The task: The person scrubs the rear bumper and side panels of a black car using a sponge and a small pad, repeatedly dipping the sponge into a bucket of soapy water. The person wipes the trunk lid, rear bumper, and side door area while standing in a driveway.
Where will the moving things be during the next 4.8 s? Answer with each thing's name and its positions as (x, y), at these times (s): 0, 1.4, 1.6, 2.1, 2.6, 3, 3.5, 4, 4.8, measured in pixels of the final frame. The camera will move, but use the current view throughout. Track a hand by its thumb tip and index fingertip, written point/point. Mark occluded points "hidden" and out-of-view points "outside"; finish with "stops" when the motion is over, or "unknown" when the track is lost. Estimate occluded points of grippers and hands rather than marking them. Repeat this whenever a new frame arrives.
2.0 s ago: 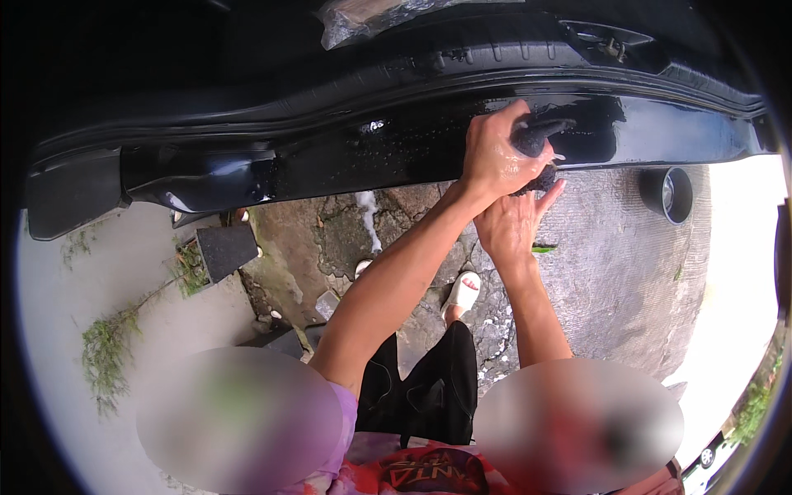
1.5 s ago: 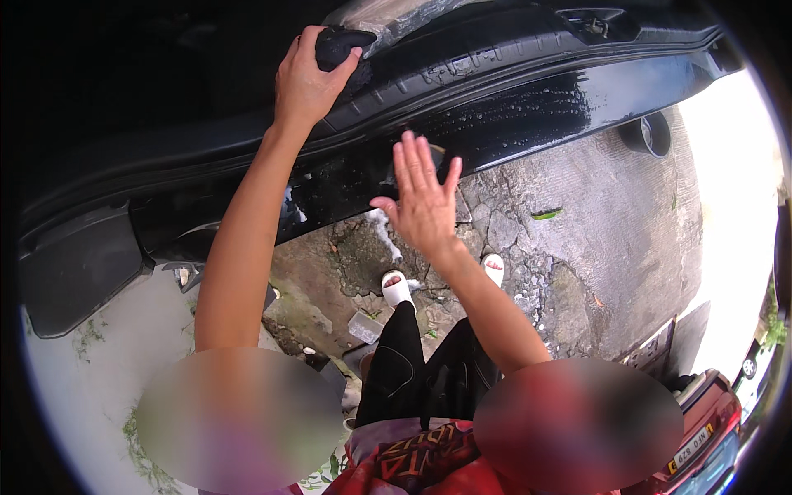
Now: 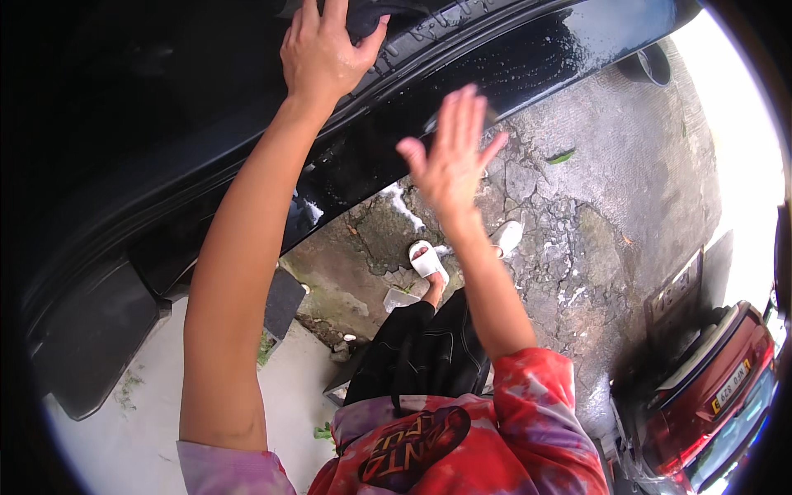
dark fluffy sponge cloth: (361, 17) (357, 22) (354, 14) (355, 16) (357, 19) (331, 25) (332, 22) (322, 25) (335, 21)
small dark square pad: (460, 123) (403, 138) (554, 53) (443, 99) (425, 124) (487, 92) (472, 104) (444, 109) (431, 120)
left hand: (380, 17)/outside (372, 20)/outside (370, 15)/outside (379, 14)/outside (367, 22)/outside (350, 25)/(333, 2) (337, 27)/(322, 8) (330, 27)/(319, 10) (353, 19)/(332, 3)
right hand: (406, 137)/(453, 92) (347, 173)/(387, 110) (482, 52)/(540, 33) (384, 115)/(443, 78) (362, 139)/(413, 90) (425, 105)/(474, 67) (427, 123)/(469, 76) (389, 129)/(435, 74) (372, 129)/(422, 83)

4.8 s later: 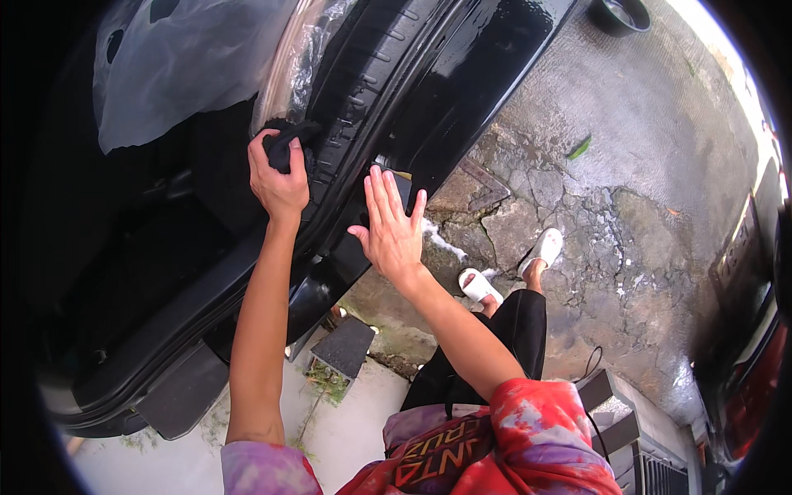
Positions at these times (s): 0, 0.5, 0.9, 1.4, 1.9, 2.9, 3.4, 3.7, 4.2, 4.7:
small dark square pad: (396, 191) (458, 100) (391, 197) (484, 60) (502, 27) (516, 46) (472, 124) (477, 121) (573, 28) outside
left hand: (295, 138)/(274, 130) (298, 132)/(275, 125) (305, 129)/(279, 120) (300, 133)/(276, 126) (293, 151)/(274, 137) (285, 151)/(270, 139) (297, 132)/(273, 125) (294, 134)/(271, 126) (294, 140)/(275, 131) (284, 154)/(271, 142)
right hand: (351, 214)/(377, 162) (396, 120)/(424, 81) (350, 221)/(366, 181) (420, 88)/(449, 51) (439, 58)/(466, 22) (439, 78)/(477, 39) (399, 153)/(440, 111) (403, 139)/(451, 102) (495, 30)/(549, 16) outside

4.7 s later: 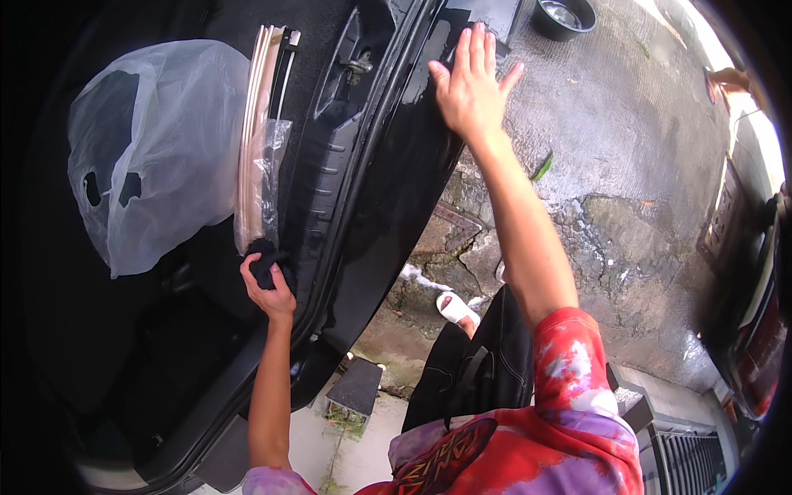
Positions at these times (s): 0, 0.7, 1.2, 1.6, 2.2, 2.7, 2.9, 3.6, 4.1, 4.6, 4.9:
dark fluffy sponge cloth: (266, 264) (274, 266) (278, 258) (272, 268) (269, 266) (275, 250) (276, 254) (278, 253) (276, 262) (266, 266) (340, 349)
small dark square pad: (490, 52) (412, 158) (432, 155) (374, 276) (416, 190) (397, 232) (351, 325) (391, 267) (433, 206) (469, 213) (486, 216)
left hand: (272, 269)/(258, 260) (282, 264)/(264, 257) (282, 255)/(265, 248) (275, 264)/(260, 256) (275, 261)/(256, 255) (282, 249)/(259, 242) (281, 250)/(257, 243) (282, 250)/(259, 243) (278, 256)/(260, 251) (274, 261)/(253, 262) (344, 338)/(329, 346)
right hand: (416, 84)/(455, 46) (377, 190)/(387, 148) (387, 189)/(400, 149) (349, 311)/(349, 271) (377, 231)/(393, 186) (355, 273)/(369, 235) (343, 341)/(337, 309) (368, 284)/(380, 243) (463, 207)/(425, 191) (406, 320)/(359, 310) (498, 215)/(480, 172)

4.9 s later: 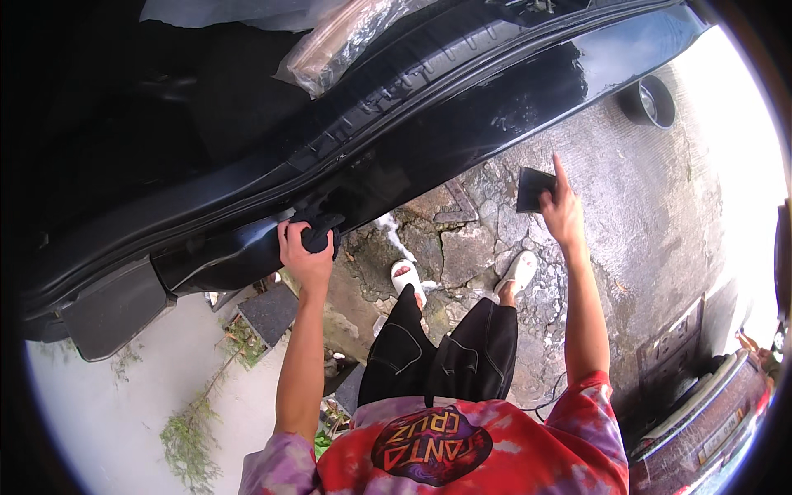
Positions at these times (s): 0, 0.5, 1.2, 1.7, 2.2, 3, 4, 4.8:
dark fluffy sponge cloth: (317, 231) (626, 70) (391, 159) (681, 53) (662, 134) (632, 104) (664, 37) (508, 88)
small dark square pad: (535, 191) (584, 323) (594, 353) (673, 246) (700, 251) (663, 287) (702, 255) (650, 286)
left hand: (327, 223)/(309, 219) (620, 80)/(628, 62) (400, 149)/(387, 140) (690, 68)/(692, 54) (668, 119)/(655, 118) (634, 118)/(633, 107) (663, 41)/(659, 25) (513, 108)/(514, 98)
right hand: (544, 197)/(555, 152) (593, 324)/(595, 303) (601, 350)/(601, 337) (676, 248)/(677, 247) (701, 256)/(699, 249) (664, 288)/(664, 289) (704, 257)/(703, 252) (651, 290)/(655, 283)

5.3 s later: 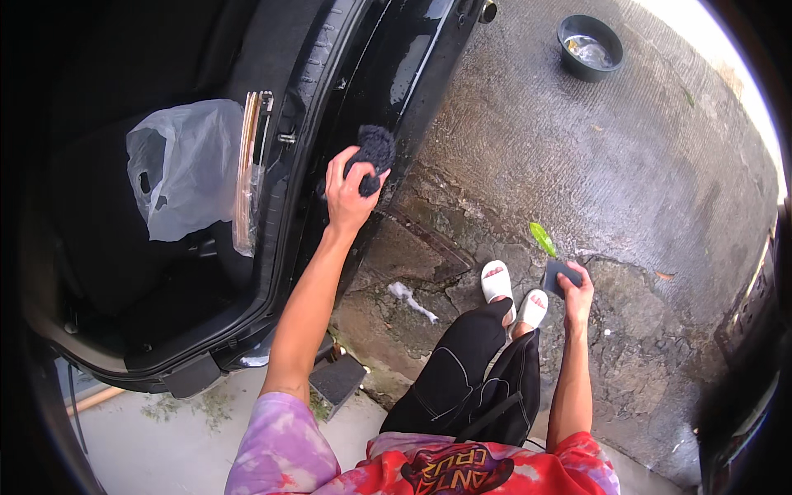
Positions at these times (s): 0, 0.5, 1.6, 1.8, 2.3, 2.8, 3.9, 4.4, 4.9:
dark fluffy sponge cloth: (372, 157) (358, 213) (329, 94) (338, 91) (341, 87) (342, 92) (344, 91) (341, 94) (348, 92)
small dark square pad: (561, 278) (448, 177) (381, 221) (425, 120) (434, 100) (444, 79) (342, 271) (352, 238) (397, 146)
left hand: (384, 174)/(369, 170) (333, 220)/(346, 215) (327, 106)/(325, 92) (336, 102)/(333, 88) (337, 103)/(332, 89) (338, 108)/(336, 94) (346, 95)/(342, 85) (346, 95)/(341, 84) (354, 92)/(349, 80)
right hand: (561, 274)/(568, 262) (447, 184)/(451, 167) (370, 225)/(390, 207) (411, 123)/(434, 114) (450, 55)/(462, 55) (440, 77)/(455, 73) (315, 296)/(345, 264) (323, 264)/(357, 231) (360, 156)/(414, 126)

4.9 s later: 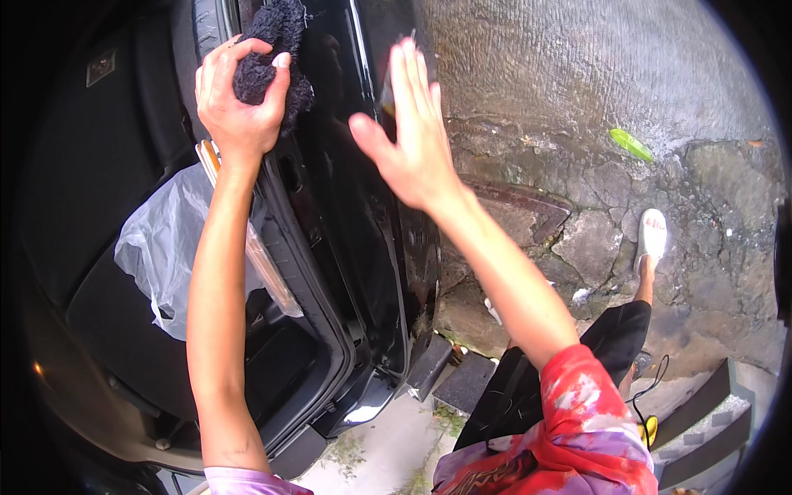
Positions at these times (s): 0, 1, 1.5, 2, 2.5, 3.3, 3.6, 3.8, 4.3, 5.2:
dark fluffy sponge cloth: (272, 59) (265, 73) (262, 94) (354, 276) (404, 355) (362, 331) (365, 328) (361, 330) (358, 322) (360, 314)
small dark square pad: (394, 84) (431, 114) (430, 200) (409, 251) (407, 318) (406, 373) (417, 338) hidden hidden hidden
left hand: (282, 54)/(262, 45) (278, 57)/(259, 47) (273, 62)/(249, 53) (352, 133)/(302, 125) (398, 355)/(398, 352) (360, 332)/(349, 332) (361, 323)/(349, 325) (356, 326)/(344, 329) (355, 320)/(343, 319) (357, 315)/(343, 308)
right hand: (344, 127)/(402, 49) (429, 119)/(443, 96) (414, 219)/(444, 180) (385, 281)/(421, 218) (401, 369)/(424, 349) (389, 384)/(414, 363) (402, 350)/(428, 325) (393, 373)/(416, 355) (394, 365)/(416, 343) (387, 387)/(412, 363)

